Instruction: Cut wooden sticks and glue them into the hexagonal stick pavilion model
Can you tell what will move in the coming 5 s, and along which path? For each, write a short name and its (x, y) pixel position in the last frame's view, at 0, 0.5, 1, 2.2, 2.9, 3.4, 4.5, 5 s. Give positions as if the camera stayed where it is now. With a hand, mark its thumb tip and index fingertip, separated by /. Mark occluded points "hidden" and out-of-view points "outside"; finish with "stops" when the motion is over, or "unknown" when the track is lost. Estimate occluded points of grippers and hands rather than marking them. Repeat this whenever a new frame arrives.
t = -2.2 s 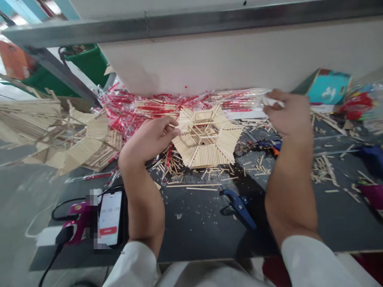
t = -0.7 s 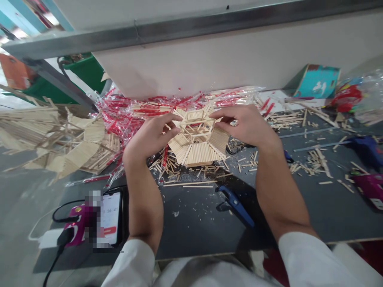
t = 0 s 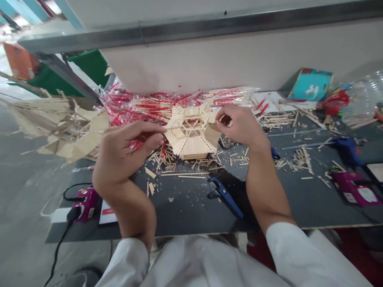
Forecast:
clear plastic ruler: (186, 168) (186, 168) (186, 168) (186, 168) (186, 168) (186, 168) (186, 168) (191, 175)
left hand: (163, 134)/(165, 130) (174, 163)/(175, 160) (175, 216)/(180, 215) (175, 209)/(178, 207) (178, 214)/(181, 214) (165, 171)/(164, 168) (171, 175)/(174, 165) (169, 176)/(172, 177)
right hand: (220, 122)/(217, 124) (233, 152)/(235, 153) (252, 189)/(253, 190) (249, 185)/(251, 187) (251, 182)/(254, 183) (230, 165)/(232, 158) (209, 173)/(205, 166) (215, 174)/(217, 175)

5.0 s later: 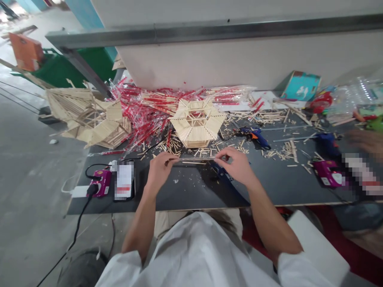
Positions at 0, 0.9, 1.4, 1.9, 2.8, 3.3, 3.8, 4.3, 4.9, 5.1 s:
clear plastic ruler: (195, 159) (207, 105) (207, 101) (203, 108) (202, 110) (205, 106) stops
left hand: (177, 159)/(179, 160) (193, 121)/(192, 115) (194, 120)/(195, 118) (194, 119)/(196, 116) (198, 124)/(197, 119) (197, 120)/(197, 119) stops
right hand: (216, 157)/(217, 158) (210, 99)/(215, 103) (205, 104)/(212, 102) (202, 110)/(209, 101) (202, 111)/(206, 101) (203, 111)/(208, 101) (202, 111)/(208, 102) (202, 111)/(208, 102) (216, 109)/(222, 99) (240, 125)/(251, 117)

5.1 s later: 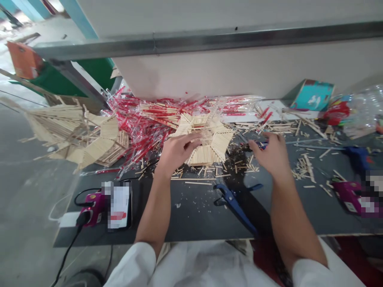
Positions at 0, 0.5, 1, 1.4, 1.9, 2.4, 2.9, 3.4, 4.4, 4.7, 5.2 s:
clear plastic ruler: (210, 124) (210, 125) (211, 126) (209, 126) (211, 126) (209, 130) (209, 132) (208, 132) (216, 134) (243, 182) (199, 211)
blue hot glue gun: (261, 146) (262, 151) (283, 142) (284, 128) (240, 97) (224, 99) (224, 99) (222, 98) (223, 96) (237, 92) (273, 153)
left hand: (199, 142)/(202, 137) (201, 144)/(201, 137) (201, 143)/(201, 137) (201, 143)/(201, 137) (203, 143)/(202, 137) (203, 143)/(202, 138) (203, 143)/(202, 138) (202, 144)/(202, 138) (208, 150)/(218, 149) (223, 182)/(240, 188) (166, 173)/(172, 169)
right hand: (249, 142)/(261, 134) (258, 154)/(269, 150) (272, 147)/(291, 142) (273, 135)/(283, 133) (240, 108)/(247, 88) (228, 106)/(226, 92) (230, 107)/(225, 94) (231, 109)/(226, 96) (233, 107)/(227, 92) (235, 106)/(243, 90) (268, 156)/(275, 156)

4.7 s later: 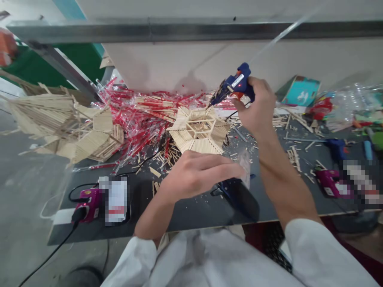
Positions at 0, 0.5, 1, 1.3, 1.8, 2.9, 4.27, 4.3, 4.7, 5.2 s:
clear plastic ruler: (244, 167) (205, 201) (209, 177) (208, 151) (206, 138) (209, 140) (226, 250) (226, 248) (216, 227) (235, 207)
blue hot glue gun: (236, 84) (266, 144) (262, 149) stops
left hand: (224, 168)/(241, 173) (169, 162)/(175, 159) (181, 147)/(181, 144) (185, 117)/(185, 116) (185, 111)/(188, 112) (187, 108)/(189, 112) (202, 223)/(201, 218) (201, 222)/(200, 218) (185, 198)/(185, 199) (162, 205)/(163, 203)
right hand: (233, 98)/(241, 81) (261, 147)/(267, 148) (228, 187)/(217, 184) (220, 166)/(218, 169) (221, 151)/(220, 154) (226, 157)/(225, 159) (239, 226)/(237, 218) (239, 226)/(237, 217) (240, 216)/(240, 210) (257, 210)/(258, 205)

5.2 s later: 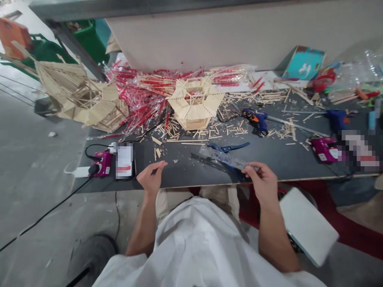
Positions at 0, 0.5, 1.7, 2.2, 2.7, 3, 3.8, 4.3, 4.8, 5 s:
clear plastic ruler: (224, 158) (211, 163) (206, 171) (204, 172) (199, 169) (199, 160) stops
blue hand cutter: (223, 152) (223, 152) (223, 152) (223, 152) (223, 152) (223, 152) (240, 152) (247, 151) stops
left hand: (162, 163)/(163, 163) (158, 161)/(162, 157) (154, 144)/(156, 138) (161, 127)/(159, 121) (168, 131)/(168, 125) (165, 128)/(166, 122) (186, 140)/(188, 136) (187, 142)/(187, 142) stops
right hand: (246, 167)/(249, 165) (233, 175)/(234, 171) (226, 189)/(224, 186) (224, 188)/(222, 185) (217, 181)/(216, 177) (214, 179)/(213, 165) (239, 159)/(243, 144) unknown

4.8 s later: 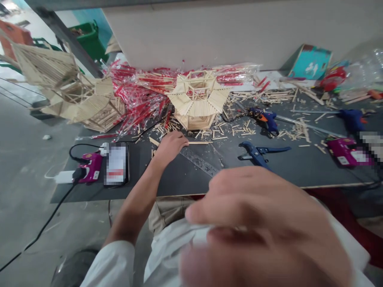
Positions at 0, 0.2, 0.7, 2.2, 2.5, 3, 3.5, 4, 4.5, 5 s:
thin wooden stick: (197, 143) (197, 142) (198, 139) (212, 133) (219, 111) (203, 67) (201, 75) stops
left hand: (189, 144)/(187, 145) (189, 143)/(186, 144) (191, 139)/(192, 139) (203, 110)/(210, 113) (202, 88)/(208, 91) (186, 77)/(187, 69) (186, 74)/(187, 68) (193, 80)/(192, 67) stops
right hand: (200, 220)/(174, 229) (200, 149)/(190, 151) (204, 138)/(201, 139) (218, 148)/(219, 152) (226, 123)/(229, 129) (215, 81)/(218, 86) (210, 85)/(215, 92) (209, 86)/(213, 92) (209, 82)/(213, 89) (210, 78)/(214, 87)

